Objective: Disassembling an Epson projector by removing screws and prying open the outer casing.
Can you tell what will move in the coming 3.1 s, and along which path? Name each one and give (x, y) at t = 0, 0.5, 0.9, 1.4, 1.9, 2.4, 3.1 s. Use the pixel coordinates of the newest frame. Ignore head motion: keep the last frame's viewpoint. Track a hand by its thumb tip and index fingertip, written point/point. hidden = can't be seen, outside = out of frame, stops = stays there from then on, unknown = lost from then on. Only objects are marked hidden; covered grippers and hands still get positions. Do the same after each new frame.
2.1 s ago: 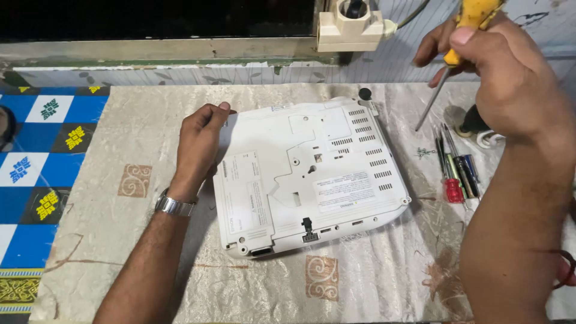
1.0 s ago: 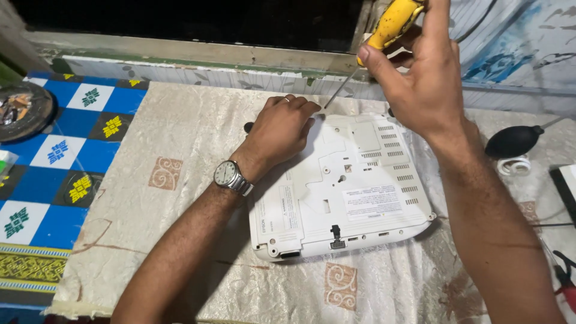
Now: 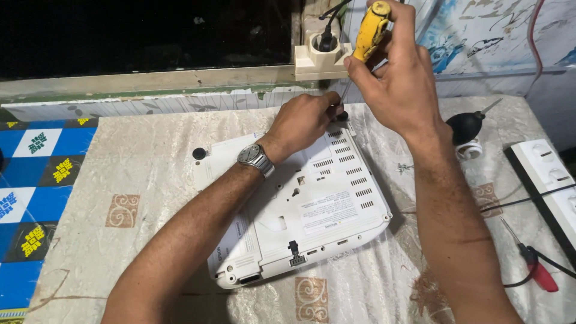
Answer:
yellow-handled screwdriver: (359, 58) (359, 57) (354, 58) (347, 64) (346, 66) (346, 67) (349, 63)
left hand: (334, 111)/(330, 112) (327, 115)/(333, 108) (328, 115)/(332, 105) (338, 101)/(335, 97) (346, 101)/(329, 99) (341, 103)/(337, 75) (337, 111)/(334, 104)
right hand: (350, 60)/(376, 13) (343, 60)/(380, 22) (333, 65)/(352, 42) (351, 59)/(344, 46) (336, 79)/(338, 63) (330, 90)/(336, 78) (343, 86)/(342, 62)

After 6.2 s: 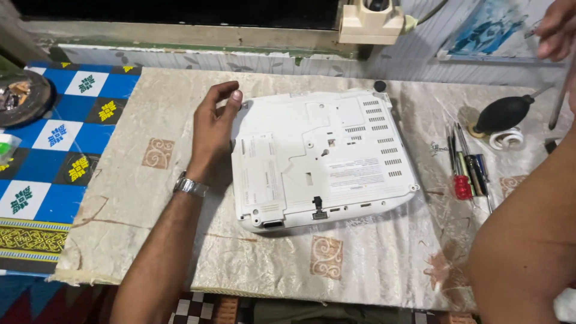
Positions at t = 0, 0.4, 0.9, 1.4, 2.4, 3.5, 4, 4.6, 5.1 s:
white Epson projector: (324, 160) (324, 158) (324, 158) (324, 159) (326, 154) (321, 158) (326, 154) (325, 156) (327, 149)
yellow-handled screwdriver: (569, 72) (473, 69) (328, 97) (318, 120) (384, 97) (412, 155) (399, 138) stops
left hand: (238, 93)/(241, 86) (230, 94)/(252, 103) (228, 95)/(251, 104) (230, 96)/(252, 105) (223, 98)/(252, 106) (227, 96)/(253, 105) (227, 99)/(252, 106) (222, 97)/(245, 108) (204, 96)/(230, 92)
right hand: (572, 82)/(546, 37) (505, 42)/(495, 56) (354, 102)/(367, 90) (326, 133)/(335, 122) (412, 86)/(419, 60) (419, 139)/(427, 141) (407, 144)/(396, 140) (416, 141)/(402, 137) (413, 156)/(407, 142)

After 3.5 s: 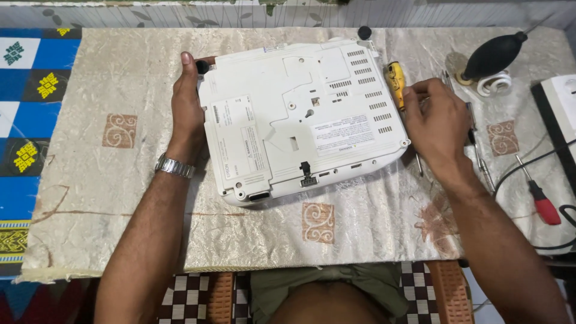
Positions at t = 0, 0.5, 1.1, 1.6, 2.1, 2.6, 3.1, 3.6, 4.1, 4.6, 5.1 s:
white Epson projector: (303, 121) (309, 117) (308, 120) (310, 111) (321, 105) (310, 111) (315, 107) (315, 68) (325, 80) (315, 89) (302, 108)
yellow-handled screwdriver: (402, 108) (390, 88) stops
left hand: (185, 55)/(220, 66) (186, 58)/(219, 67) (180, 57)/(211, 69) (155, 56)/(189, 50) (130, 57)/(180, 46) (123, 53)/(165, 38) (138, 29)/(158, 9) outside (58, 46)/(161, 61) (85, 59)/(187, 59) (72, 69)/(175, 91)
right hand: (406, 91)/(415, 93) (395, 97)/(383, 94) (405, 94)/(388, 91) (402, 110)/(395, 95) (411, 114)/(403, 97) (407, 117)/(410, 95) (420, 112)/(430, 90) (494, 84)/(464, 52) (515, 75)/(450, 19) (483, 37)/(411, 18) (403, 49)/(363, 31)

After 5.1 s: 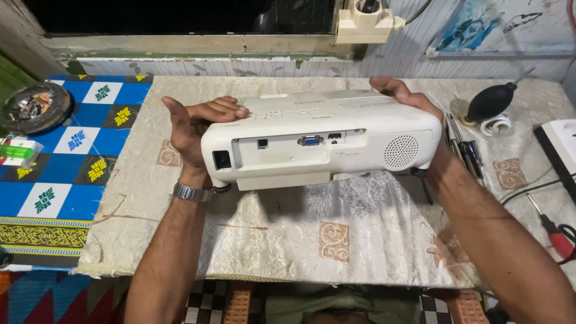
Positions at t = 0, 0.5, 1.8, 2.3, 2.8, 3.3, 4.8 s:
white Epson projector: (322, 138) (320, 131) (314, 136) (313, 140) (308, 138) stops
yellow-handled screwdriver: (399, 118) (399, 118) (399, 118) (419, 144) (486, 123) (491, 137) (470, 151)
left hand: (163, 99)/(228, 116) (201, 90)/(232, 71) (245, 100)/(239, 81) (249, 102)/(246, 88) (363, 136)/(369, 108) (399, 188)/(404, 155) (400, 184)/(401, 157)
right hand: (405, 91)/(373, 78) (389, 109)/(375, 86) (396, 114)/(397, 111) (409, 136)/(420, 125) (488, 118)/(539, 72) (500, 136)/(549, 117) (499, 130)/(508, 138)

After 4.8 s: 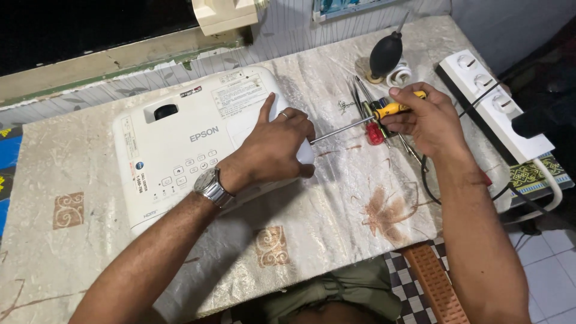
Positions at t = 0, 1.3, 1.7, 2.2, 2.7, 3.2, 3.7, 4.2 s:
left hand: (314, 172)/(309, 143) (318, 173)/(306, 146) (320, 156)/(308, 146) (310, 145)/(308, 149) (308, 141)/(297, 147) (312, 145)/(299, 141) (313, 140)/(312, 137) (310, 146)/(305, 137)
right hand: (393, 88)/(405, 92) (406, 90)/(397, 106) (418, 87)/(410, 95) (414, 85)/(406, 98) (412, 90)/(407, 85) (401, 83)/(394, 90) (409, 86)/(397, 85) (414, 85)/(401, 88)

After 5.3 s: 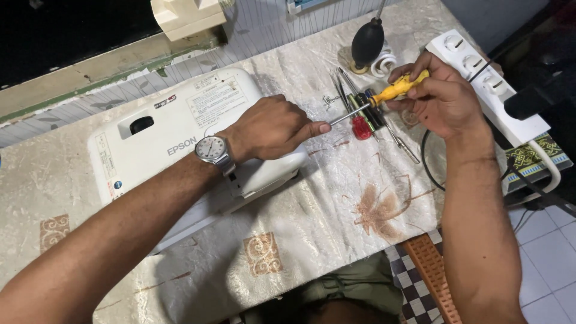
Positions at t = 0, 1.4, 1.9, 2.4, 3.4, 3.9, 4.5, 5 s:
yellow-handled screwdriver: (373, 102) hidden hidden (367, 83) (322, 85) (210, 90) (182, 90) (145, 100)
white lamp cover panel: (267, 157) outside (26, 196) (2, 203) outside stops
left hand: (327, 129)/(285, 141) (10, 224)/outside (39, 223)/(42, 202) (46, 202)/(35, 200) outside/(231, 303) (202, 140)/(203, 116) (207, 134)/(208, 136) (209, 134)/(200, 135)

